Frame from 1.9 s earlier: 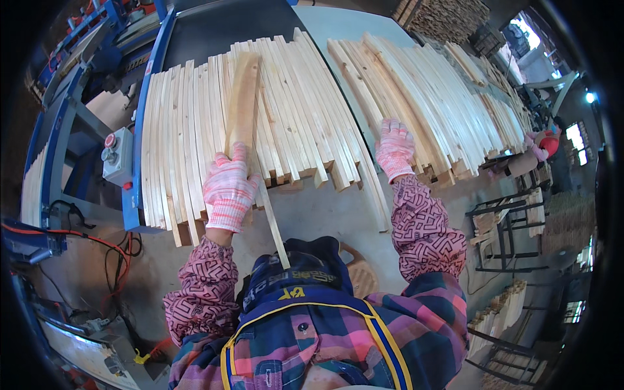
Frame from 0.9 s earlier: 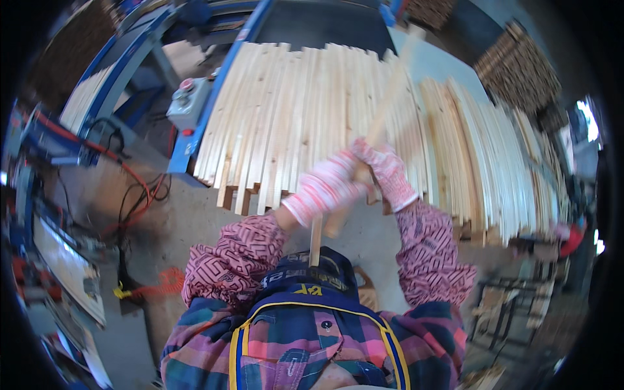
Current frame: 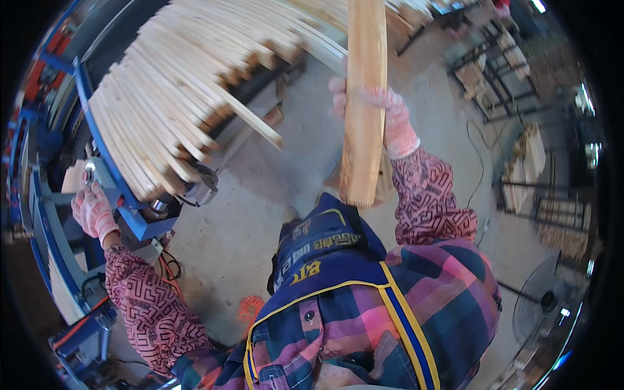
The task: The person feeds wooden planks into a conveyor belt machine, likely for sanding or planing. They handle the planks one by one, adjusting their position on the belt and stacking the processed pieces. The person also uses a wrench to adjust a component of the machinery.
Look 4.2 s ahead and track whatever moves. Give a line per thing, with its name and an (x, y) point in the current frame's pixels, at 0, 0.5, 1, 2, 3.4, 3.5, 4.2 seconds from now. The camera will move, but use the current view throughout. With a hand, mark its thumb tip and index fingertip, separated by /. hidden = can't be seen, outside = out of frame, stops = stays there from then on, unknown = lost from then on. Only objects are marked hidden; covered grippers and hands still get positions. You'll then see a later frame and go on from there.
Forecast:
wide tan wooden plank: (366, 97) (453, 212) (499, 180) (501, 62) outside stops
left hand: (100, 181)/(88, 183) (410, 204)/(429, 190) (477, 187)/(471, 182) (480, 65)/(472, 60) outside/(412, 3) outside/(412, 3) outside/(417, 0)
right hand: (377, 95)/(351, 68) (432, 221)/(431, 213) (476, 216)/(481, 210) (494, 84)/(489, 91) (463, 9)/(467, 13) (462, 7)/(466, 10) outside

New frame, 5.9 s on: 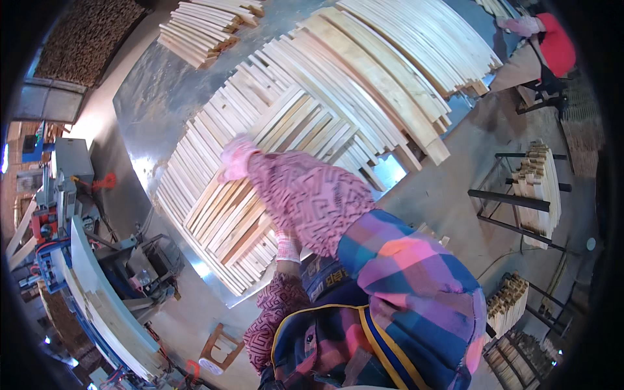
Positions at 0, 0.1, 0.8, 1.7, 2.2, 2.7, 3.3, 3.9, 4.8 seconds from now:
bundle of narrow wooden strips: (271, 168) (270, 171) (272, 169) (419, 299) (409, 331) (402, 281) (403, 284) (403, 284) hidden
small stack of wide pale planks: (385, 78) (385, 78) (385, 78) (385, 78) (385, 78) (385, 78) (385, 78) (385, 78) (372, 82)
left hand: (297, 213)/(300, 213) (298, 213)/(298, 209) (237, 143)/(232, 128) (383, 371)/(408, 339) (402, 356)/(408, 329) (376, 314)/(380, 300) (332, 332)/(334, 319) (284, 273)/(283, 255) (371, 88)/(342, 85)
right hand: (212, 185)/(228, 163) (225, 174)/(232, 153) (276, 215)/(288, 200) (432, 344)/(430, 324) (418, 345)/(409, 348) (405, 309)/(411, 306) (434, 313)/(439, 307) (393, 180)/(413, 165) (382, 101)/(391, 104)

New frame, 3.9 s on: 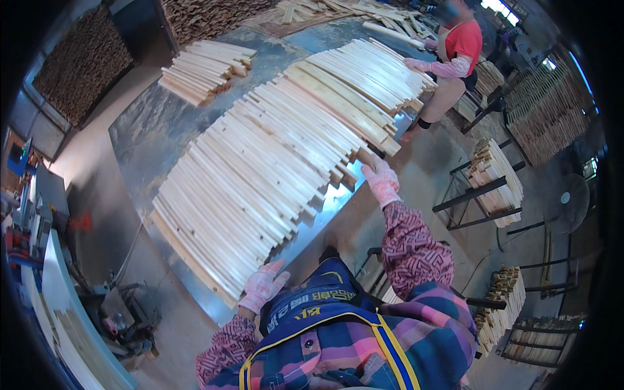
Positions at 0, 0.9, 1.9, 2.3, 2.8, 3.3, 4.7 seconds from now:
small stack of wide pale planks: (343, 100) (334, 106) (309, 120) (271, 39) (183, 127) (200, 232) (101, 192)
left hand: (287, 275)/(281, 260) (331, 113)/(309, 117) (289, 162)/(280, 158) (279, 118)/(248, 88) (267, 182)/(258, 173) (222, 351)/(207, 344) (105, 218)/(103, 190)
right hand: (363, 169)/(376, 157) (342, 121)/(349, 125) (303, 108)/(317, 97) (264, 100)/(266, 67) (247, 189)/(235, 159) (230, 239)/(241, 213) (121, 205)/(126, 189)

